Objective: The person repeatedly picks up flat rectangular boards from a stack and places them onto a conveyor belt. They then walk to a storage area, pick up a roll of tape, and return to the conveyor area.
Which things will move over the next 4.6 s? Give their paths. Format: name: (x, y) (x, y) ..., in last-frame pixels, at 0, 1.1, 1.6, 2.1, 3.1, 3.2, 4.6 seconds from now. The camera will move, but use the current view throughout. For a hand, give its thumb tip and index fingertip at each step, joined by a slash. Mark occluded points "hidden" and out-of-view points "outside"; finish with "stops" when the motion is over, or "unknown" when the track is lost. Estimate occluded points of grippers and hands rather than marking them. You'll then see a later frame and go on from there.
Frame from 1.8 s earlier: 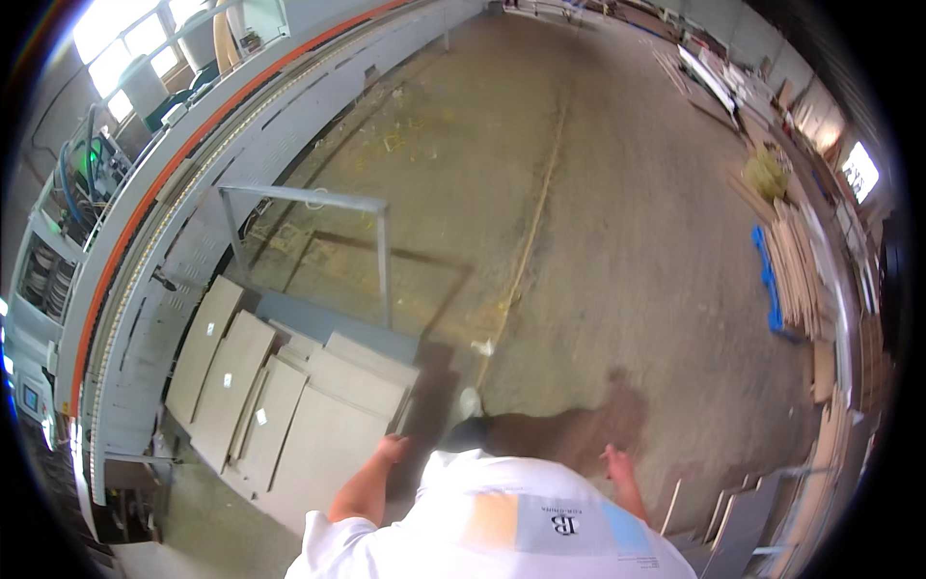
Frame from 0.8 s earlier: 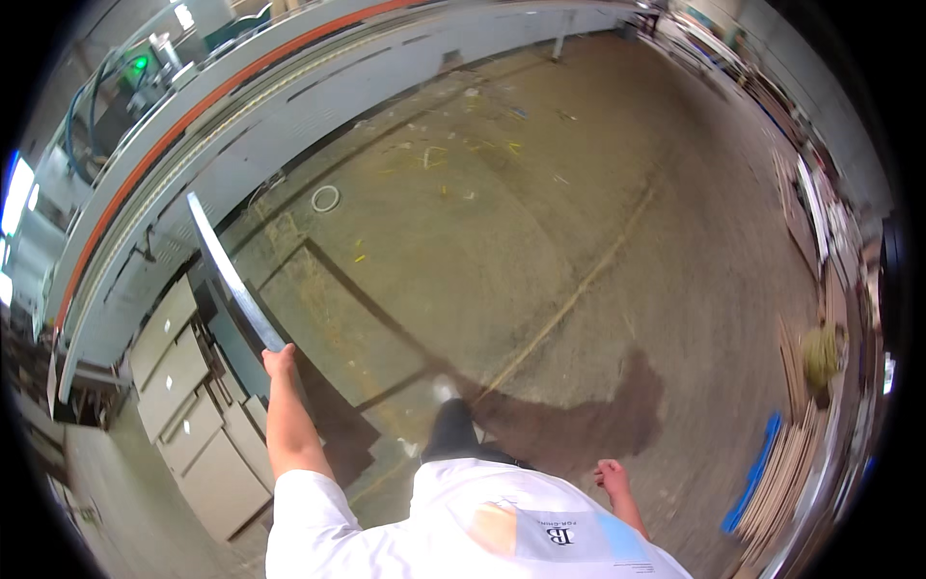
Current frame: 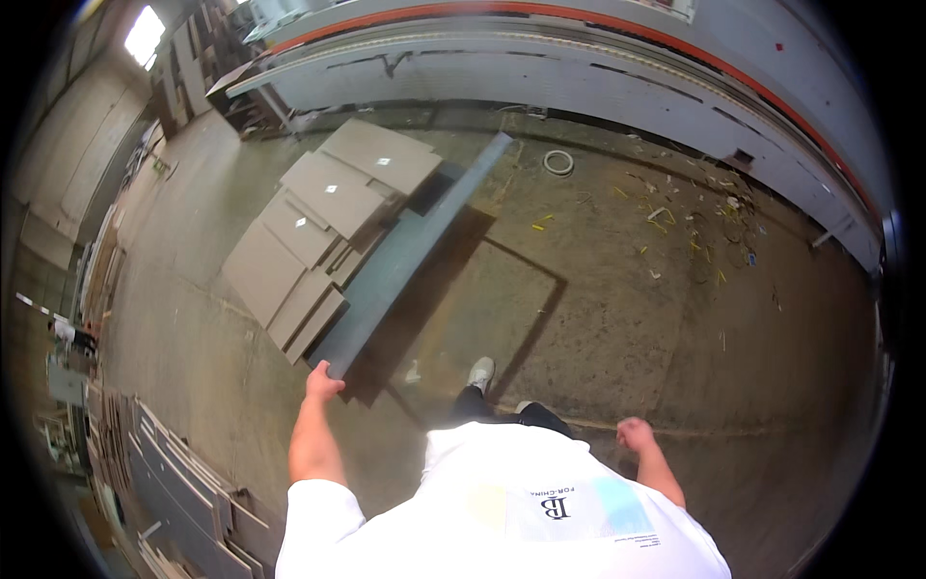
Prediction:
cart loaded with beige boards: (333, 232) (246, 90) hidden (227, 324) (309, 306) (310, 307) (299, 255)
left hand: (340, 383)/(328, 370) outside/(684, 537) unknown
right hand: (615, 425)/(614, 430) (725, 412)/(739, 404) unknown

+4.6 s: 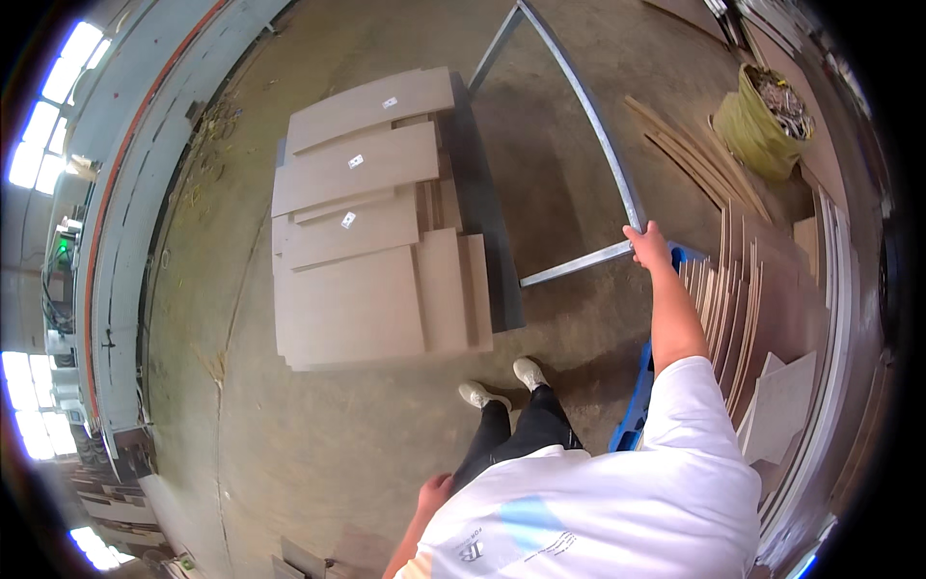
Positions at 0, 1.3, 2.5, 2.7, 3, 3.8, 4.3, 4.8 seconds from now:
cart loaded with beige boards: (388, 220) (357, 215) (194, 317) (194, 317) (194, 317) hidden hidden hidden
left hand: (450, 479)/(449, 477) (330, 462)/(334, 458) (362, 522)/(367, 518) (387, 550)/(393, 546) (393, 568)/(397, 563) outside outside outside
right hand: (629, 227)/(645, 232) (677, 305)/(690, 327) (231, 393)/(244, 394) (226, 457)/(235, 456) (287, 481)/(290, 474) outside outside outside

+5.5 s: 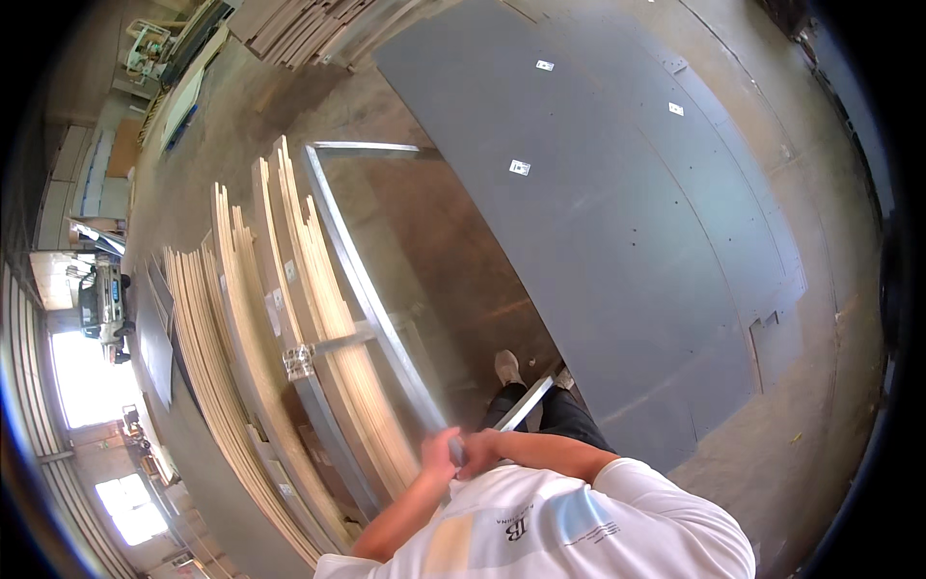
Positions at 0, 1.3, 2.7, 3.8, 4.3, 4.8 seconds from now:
cart loaded with large gray boards: (608, 217) (665, 97) (676, 4) outside outside outside
left hand: (454, 429)/(455, 432) (542, 256)/(539, 248) (564, 4)/(581, 5) outside outside outside
right hand: (462, 478)/(472, 464) (568, 265)/(598, 249) (594, 110)/(608, 121) outside outside outside

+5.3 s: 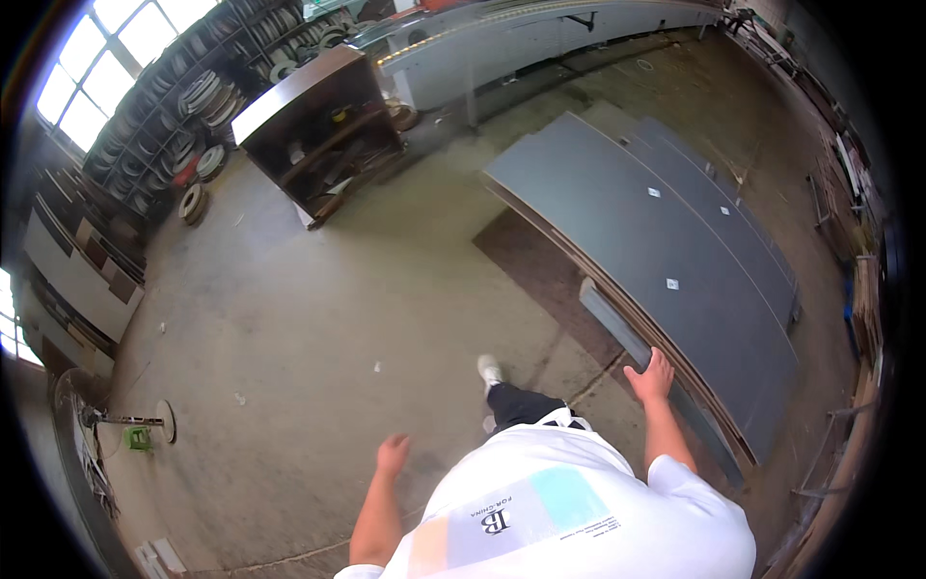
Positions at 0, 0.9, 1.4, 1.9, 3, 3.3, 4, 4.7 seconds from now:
cart loaded with large gray boards: (680, 261) (615, 186) (615, 186) (615, 186) hidden hidden hidden hidden
left hand: (409, 442)/(406, 438) (315, 396)/(319, 400) (222, 277)/(224, 280) (213, 272)/(216, 280) (219, 143)/(220, 147) (227, 136)/(227, 140) (268, 68)/(265, 73) (285, 36)/(284, 39)
right hand: (628, 370)/(654, 347) (330, 269)/(339, 271) (254, 212)/(256, 214) (216, 137)/(218, 132) (252, 104)/(257, 108) (271, 86)/(272, 88) (303, 56)/(305, 58) (312, 28)/(317, 28)

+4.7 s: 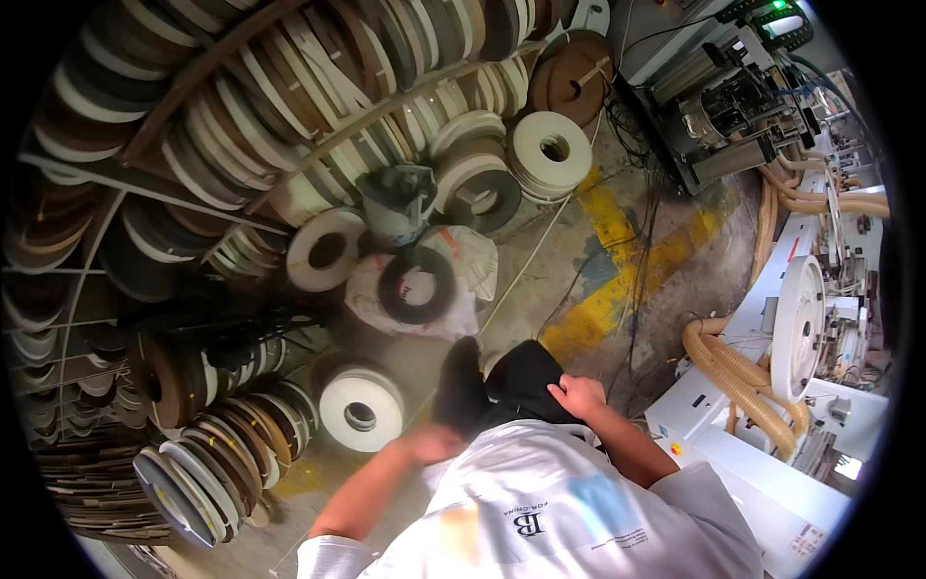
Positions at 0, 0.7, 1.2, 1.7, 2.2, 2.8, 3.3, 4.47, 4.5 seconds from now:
white plastic sack of scraps: (396, 203) (396, 203) (396, 203) (398, 199) (395, 209) (370, 227) stops
gray roll of edge banding tape: hidden (371, 147) (371, 147) (371, 147) (371, 147) (371, 147) (371, 147) (384, 134) (386, 132)
left hand: (465, 450)/(461, 453) (499, 333)/(493, 337) (470, 268)/(469, 268) (442, 265)/(438, 262) (440, 265)/(437, 263) (406, 228)/(399, 216) (375, 235)/(365, 224) (355, 123)/(351, 122) (357, 127)/(352, 124)
right hand: (552, 391)/(567, 394) (497, 287)/(505, 286) (448, 210)/(445, 200) (423, 177)/(423, 160) (411, 182)/(413, 181) (379, 209)/(380, 208) (392, 163)/(399, 153) stops

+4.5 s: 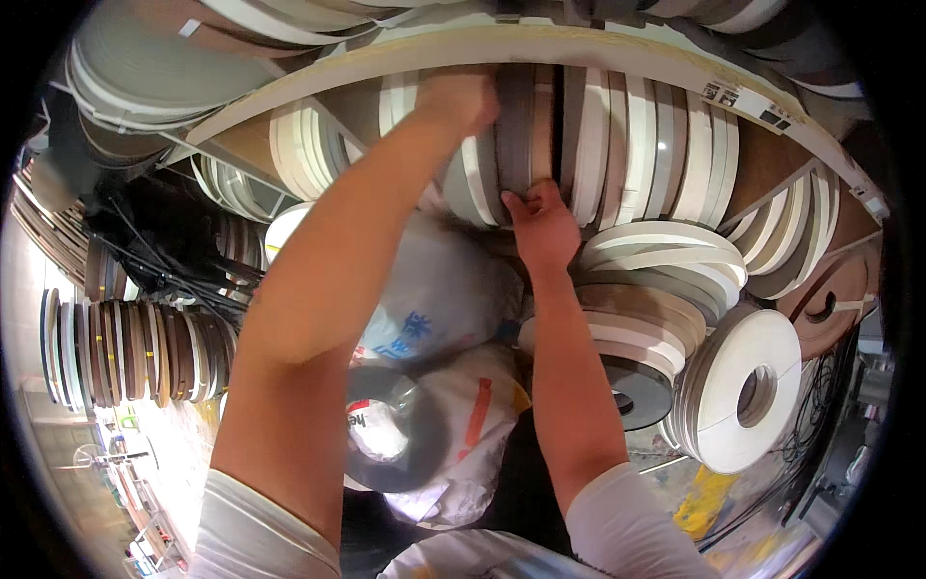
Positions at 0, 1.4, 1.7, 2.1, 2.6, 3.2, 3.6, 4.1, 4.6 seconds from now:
gray roll of edge banding tape: (514, 138) (467, 191) (464, 194) (429, 268) outside hidden hidden hidden (167, 569)
left hand: (469, 93)/(468, 83) (442, 176)/(437, 184) (476, 212)/(460, 209) (420, 312)/(417, 303) outside unknown
right hand: (502, 198)/(525, 200) (466, 270)/(496, 251) (466, 293)/(492, 243) (411, 391)/(444, 315) unknown

